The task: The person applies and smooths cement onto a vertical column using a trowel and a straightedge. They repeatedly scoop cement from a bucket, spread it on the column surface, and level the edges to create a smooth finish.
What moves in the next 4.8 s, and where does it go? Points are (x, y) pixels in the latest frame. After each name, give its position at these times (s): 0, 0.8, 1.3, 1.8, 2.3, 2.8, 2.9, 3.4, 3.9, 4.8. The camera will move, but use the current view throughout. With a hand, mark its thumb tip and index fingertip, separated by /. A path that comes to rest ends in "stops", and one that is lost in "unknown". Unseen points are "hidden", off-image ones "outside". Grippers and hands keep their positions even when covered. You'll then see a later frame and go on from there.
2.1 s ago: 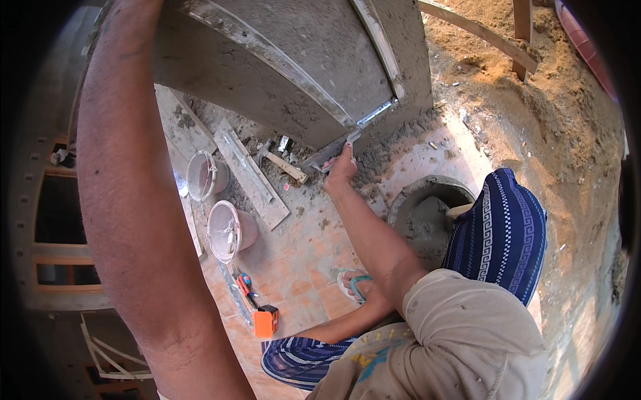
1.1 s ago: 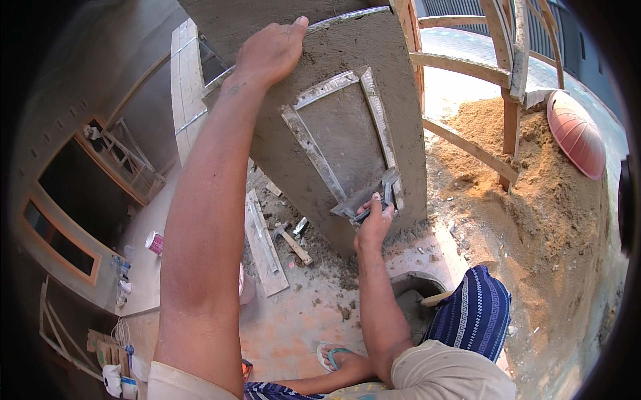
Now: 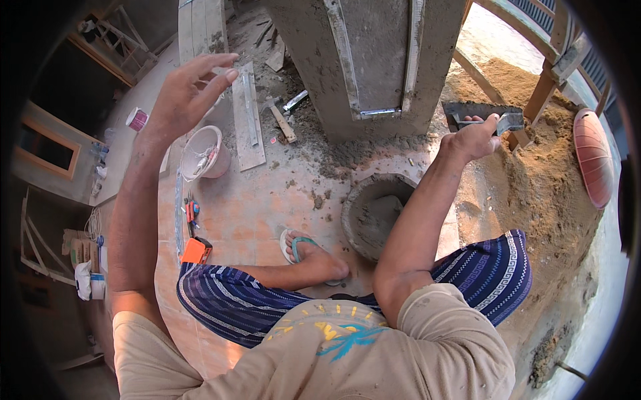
rectangular finishing trowel: (483, 118) (292, 142) (286, 183) (309, 182) (314, 189) (303, 183) (299, 182) (280, 175) (257, 174) (270, 192)
wooden-handled pointed trowel: (389, 210) (389, 210) (389, 210) (396, 213) (390, 221) (407, 219) (394, 217) (357, 165) (350, 76) (346, 87)
left hand: (232, 76)/(236, 58) (295, 164)/(314, 160) (276, 167)/(289, 170) (330, 191)/(320, 192) (331, 196)/(322, 195) (321, 192)/(315, 195) (316, 191)/(309, 194) (293, 181)/(285, 183) (272, 181)/(265, 185) (284, 199)/(275, 200)
right hand: (495, 116)/(493, 125) (302, 164)/(305, 152) (358, 178)/(357, 168) (411, 220)/(410, 209) (408, 233)/(407, 228) (431, 219)/(433, 220) (417, 217)/(422, 216) (383, 159)/(397, 150) (381, 75)/(394, 83) (372, 99)/(373, 95)

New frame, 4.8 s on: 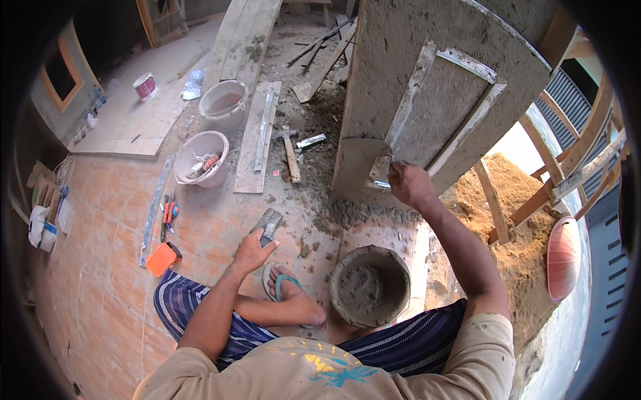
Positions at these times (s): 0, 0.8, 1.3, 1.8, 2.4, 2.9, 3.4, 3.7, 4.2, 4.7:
wooden-handled pointed trowel: (375, 157) (385, 144) (381, 261) (374, 288) (369, 254) (403, 170) (393, 170) (378, 170) (394, 126) (375, 146)
right hand: (393, 176)/(395, 172) (401, 174)/(405, 170) (405, 269)/(405, 267) (387, 303)/(397, 302) (390, 270)/(393, 261) (415, 173)/(425, 178) (411, 197)/(413, 191) (398, 188)/(401, 183) (410, 158)/(416, 157) (392, 172)/(397, 169)

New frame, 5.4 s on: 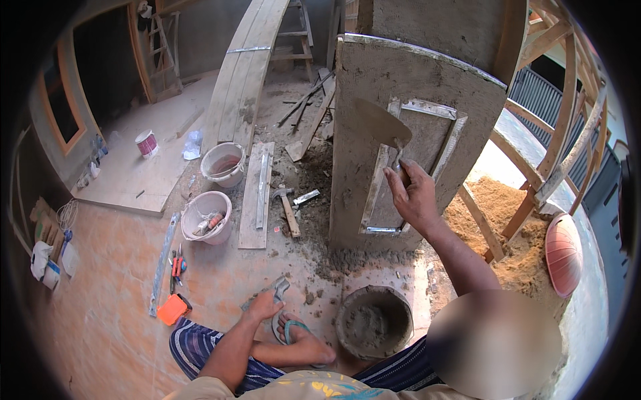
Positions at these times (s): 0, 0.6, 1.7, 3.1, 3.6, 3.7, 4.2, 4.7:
rectangular finishing trowel: (272, 292) (272, 292) (273, 282) (386, 240) (373, 237) (372, 233) (353, 212) (349, 218)
wooden-handled pointed trowel: (388, 130) (368, 143) (377, 316) (385, 314) stops
left hand: (284, 304)/(274, 296) (283, 304)/(273, 296) (281, 288)/(271, 284) (334, 104)/(327, 84) (396, 20)/(369, 34) (399, 19)/(369, 35) (405, 19)/(368, 21) (401, 19)/(365, 30)
right hand: (391, 172)/(397, 166) (376, 172)/(383, 176) (397, 323)/(404, 320) (398, 258)/(392, 238) (378, 255)/(376, 242) (374, 251)/(373, 237) (356, 229)/(350, 211) (352, 234)/(341, 220)

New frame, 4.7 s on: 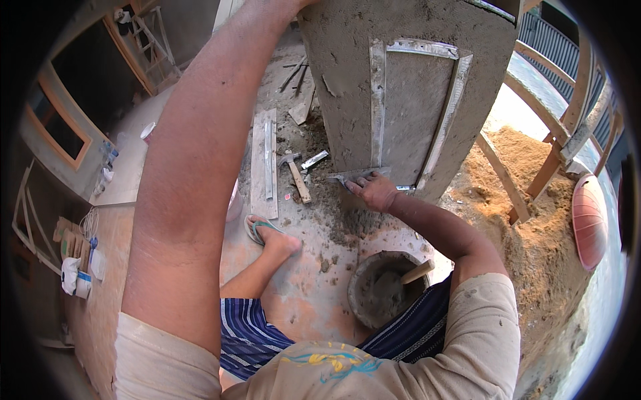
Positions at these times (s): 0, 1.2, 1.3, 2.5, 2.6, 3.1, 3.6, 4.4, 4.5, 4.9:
rectangular finishing trowel: (357, 178) (356, 182) (354, 188) (370, 110) (358, 97) (336, 81) (345, 119) (381, 166) (377, 166) (288, 124)
right hand: (362, 196)/(348, 181) (363, 197)/(349, 184) (361, 204)/(347, 193) (375, 137)/(365, 111) (365, 128)/(355, 101) (340, 106)/(342, 79) (350, 138)/(340, 111) (385, 185)/(381, 169) (382, 184)/(378, 168) (299, 147)/(305, 132)

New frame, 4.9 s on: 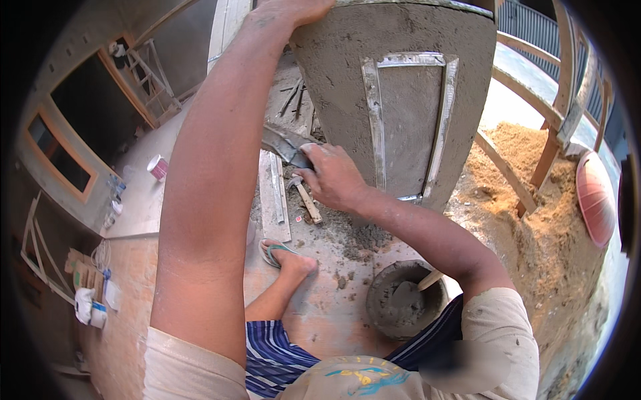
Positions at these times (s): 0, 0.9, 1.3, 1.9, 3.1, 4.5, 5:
rectangular finishing trowel: (293, 148) (350, 194) (346, 172) (326, 100) (354, 185) (347, 74) (345, 44)
right hand: (307, 169)/(310, 154) (350, 193)/(353, 194) (344, 171)/(349, 173) (312, 102)/(328, 103) (365, 185)/(357, 171) (358, 92)/(345, 70) (355, 68)/(343, 45)

